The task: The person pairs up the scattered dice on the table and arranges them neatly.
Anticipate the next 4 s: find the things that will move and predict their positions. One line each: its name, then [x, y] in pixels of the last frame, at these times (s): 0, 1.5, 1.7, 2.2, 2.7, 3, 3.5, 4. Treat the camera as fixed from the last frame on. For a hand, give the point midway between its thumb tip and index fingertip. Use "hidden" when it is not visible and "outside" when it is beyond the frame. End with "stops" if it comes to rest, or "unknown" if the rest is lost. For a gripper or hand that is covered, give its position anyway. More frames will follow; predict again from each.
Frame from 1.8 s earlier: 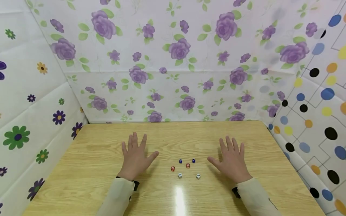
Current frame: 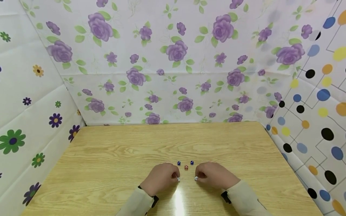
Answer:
white die: [178, 179] [182, 188] [183, 189] [183, 189] [183, 190] [183, 191] stops
white die: [196, 178] [192, 186] [191, 188] [190, 188] [190, 189] [190, 191] stops
left hand: [176, 177] [179, 187] [179, 188] [178, 187] [181, 190] stops
right hand: [193, 177] [190, 184] [190, 186] [189, 187] [189, 187] [190, 188] [189, 190] [188, 191]

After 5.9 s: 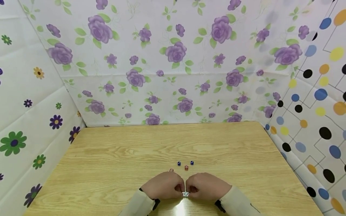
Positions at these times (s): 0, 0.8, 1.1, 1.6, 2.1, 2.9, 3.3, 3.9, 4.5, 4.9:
red die: [171, 170] [171, 170] [171, 170] [171, 171] [172, 171] [172, 173] [172, 173] [179, 176] stops
red die: [187, 167] [187, 167] [187, 167] [187, 167] [187, 168] [188, 173] [188, 173] [188, 178] stops
left hand: [181, 191] [182, 192] [182, 192] [180, 187] [169, 170] [169, 172] [169, 173] [177, 176] stops
right hand: [186, 192] [186, 192] [186, 193] [190, 186] [185, 168] [186, 172] [186, 172] [186, 177] stops

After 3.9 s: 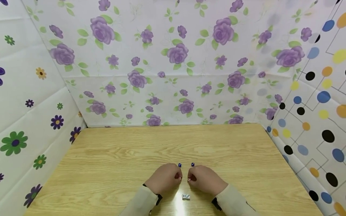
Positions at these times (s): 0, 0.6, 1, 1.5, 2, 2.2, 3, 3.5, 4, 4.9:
left hand: [177, 178] [178, 176] [179, 178] [182, 178] [182, 178] [182, 178] [183, 178] [183, 178] [177, 166] [178, 164]
right hand: [187, 179] [189, 180] [188, 180] [187, 179] [187, 178] [187, 178] [187, 178] [188, 177] [194, 169] [190, 164]

